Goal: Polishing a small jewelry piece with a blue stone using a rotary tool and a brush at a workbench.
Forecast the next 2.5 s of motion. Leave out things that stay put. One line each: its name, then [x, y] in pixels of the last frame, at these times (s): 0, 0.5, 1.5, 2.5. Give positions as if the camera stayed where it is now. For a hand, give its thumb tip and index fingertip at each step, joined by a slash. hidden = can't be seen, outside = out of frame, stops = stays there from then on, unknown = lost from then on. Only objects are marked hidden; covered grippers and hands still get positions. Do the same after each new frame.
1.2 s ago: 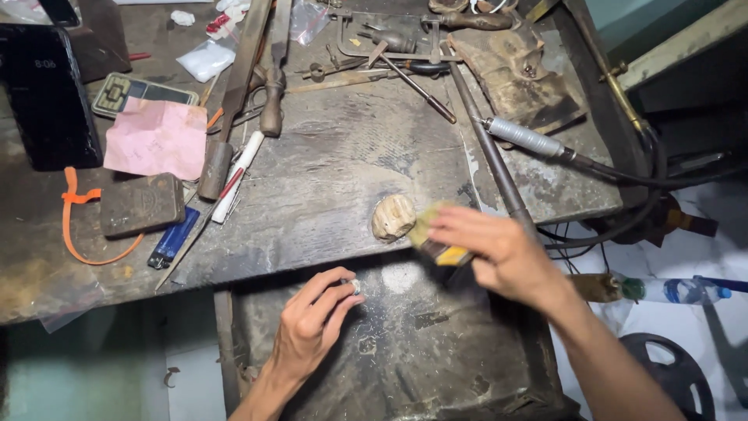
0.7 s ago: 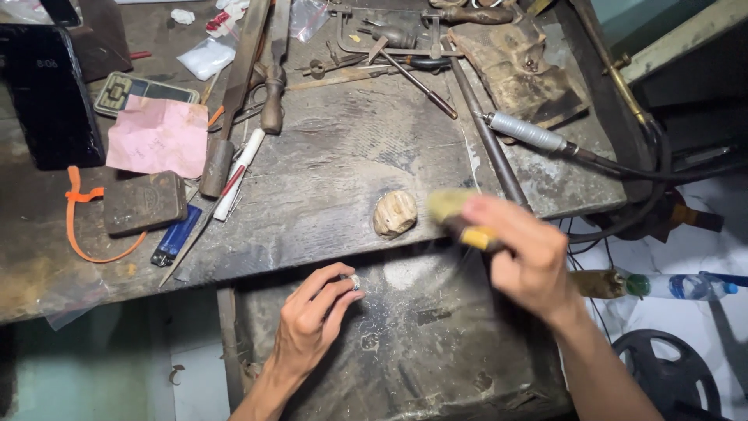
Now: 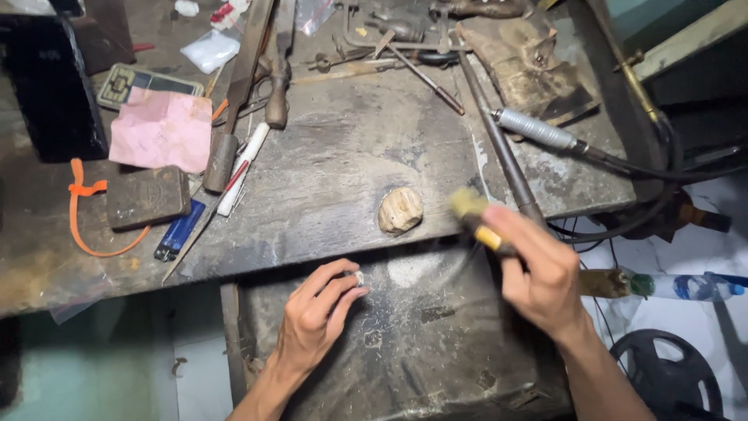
flat brush with yellow and black handle: [482, 222] [409, 273] [418, 229] [381, 272]
right hand: [516, 255]/[493, 213] [452, 281]/[418, 260] [444, 251]/[410, 224] [447, 297]/[380, 267]

